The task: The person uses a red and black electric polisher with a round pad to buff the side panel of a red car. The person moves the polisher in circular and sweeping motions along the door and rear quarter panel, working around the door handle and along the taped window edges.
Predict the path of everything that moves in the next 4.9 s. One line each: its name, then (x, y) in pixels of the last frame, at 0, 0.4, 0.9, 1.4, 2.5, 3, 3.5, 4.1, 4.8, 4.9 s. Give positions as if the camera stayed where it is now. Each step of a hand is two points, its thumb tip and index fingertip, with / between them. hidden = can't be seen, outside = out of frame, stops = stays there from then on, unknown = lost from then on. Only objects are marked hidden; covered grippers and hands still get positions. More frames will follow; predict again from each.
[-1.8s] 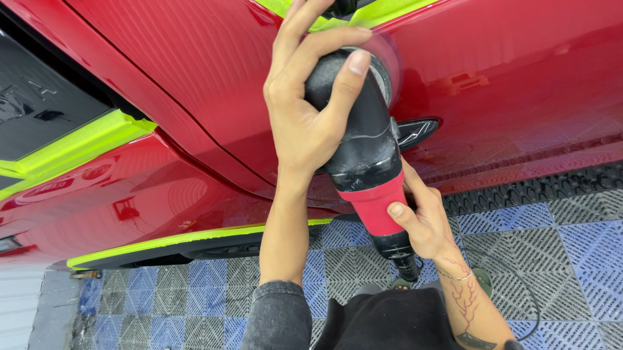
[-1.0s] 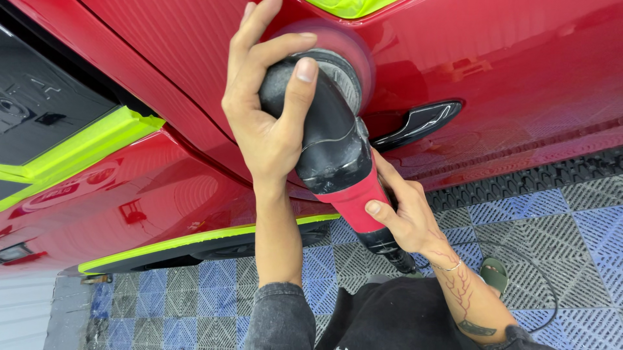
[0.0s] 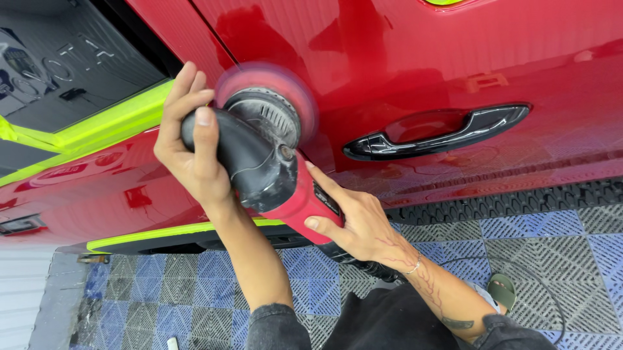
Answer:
red and black electric polisher: (273, 175) (286, 179) (397, 192) (539, 203) (328, 255) (401, 245) (420, 247) (350, 263) (433, 263) (438, 263)
left hand: (205, 109)/(207, 91) (211, 119)/(221, 111) (406, 116)/(398, 105) (609, 143)/(578, 114) (269, 251)/(249, 232) (351, 252)/(335, 233) (365, 253)/(354, 233) (297, 262)/(286, 242) (379, 265)/(365, 244) (382, 263)/(368, 243)
right hand: (309, 223)/(313, 160) (330, 228)/(324, 170) (427, 258)/(414, 216) (542, 277)/(489, 244) (388, 290)/(379, 244) (467, 277)/(453, 233) (491, 283)/(477, 236) (408, 297)/(400, 252) (499, 295)/(483, 247) (507, 297)/(490, 248)

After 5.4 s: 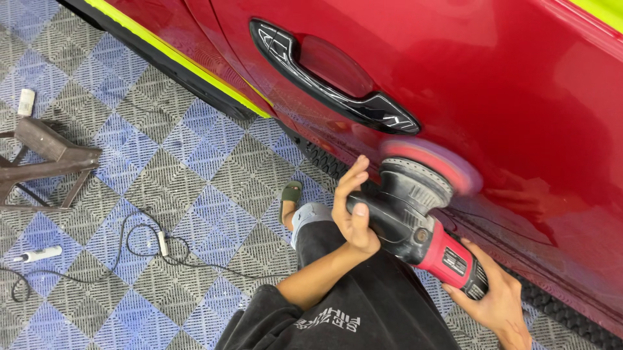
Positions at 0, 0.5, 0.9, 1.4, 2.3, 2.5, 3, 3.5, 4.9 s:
red and black electric polisher: (417, 228) (324, 183) (296, 169) (261, 132) (344, 192) (368, 202) (402, 224) (399, 224) (485, 275)
left hand: (362, 203)/(363, 173) (263, 156)/(267, 130) (235, 140)/(240, 113) (182, 77)/(200, 63) (283, 139)/(289, 125) (322, 168)/(323, 149) (394, 236)/(393, 209) (416, 242)/(417, 219) outside
right hand: (444, 283)/(470, 239) (366, 242)/(389, 197) (339, 232)/(361, 187) (306, 220)/(332, 166) (371, 275)/(398, 222) (388, 270)/(411, 223) (407, 277)/(428, 232) (389, 280)/(414, 236) outside/(460, 313)

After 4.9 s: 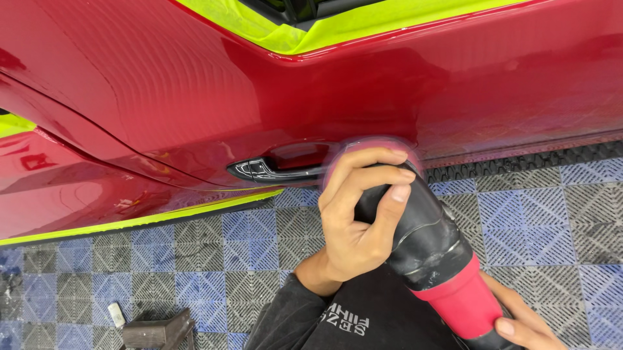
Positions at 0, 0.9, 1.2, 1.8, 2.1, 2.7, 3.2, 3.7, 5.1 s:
red and black electric polisher: (425, 243) (378, 254) (351, 248) (425, 240) (330, 228) (351, 244) (435, 246) (503, 147) (50, 121)
left hand: (399, 187)/(397, 179) (332, 197)/(329, 194) (301, 198)/(291, 192) (392, 174)/(391, 172) (266, 178)/(260, 177) (295, 193)/(283, 186) (430, 241)/(424, 239) (585, 125)/(597, 91) outside
right hand: (502, 317)/(475, 275) outside/(454, 288) outside/(438, 280) (502, 333)/(470, 271) (451, 330)/(427, 256) outside/(436, 283) (499, 308)/(466, 250) (522, 224)/(489, 182) (212, 207)/(211, 135)

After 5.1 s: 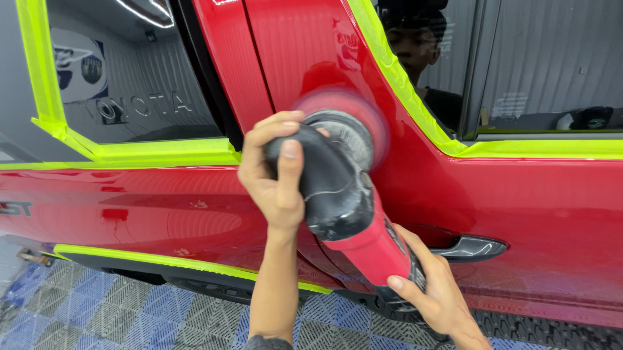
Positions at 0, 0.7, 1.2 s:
red and black electric polisher: (343, 194) (310, 189) (327, 190)
left hand: (293, 141)/(293, 130) (253, 136)/(255, 121) (277, 122)/(277, 109)
right hand: (390, 280)/(390, 226) (356, 273)/(360, 222) (377, 271)/(376, 220)

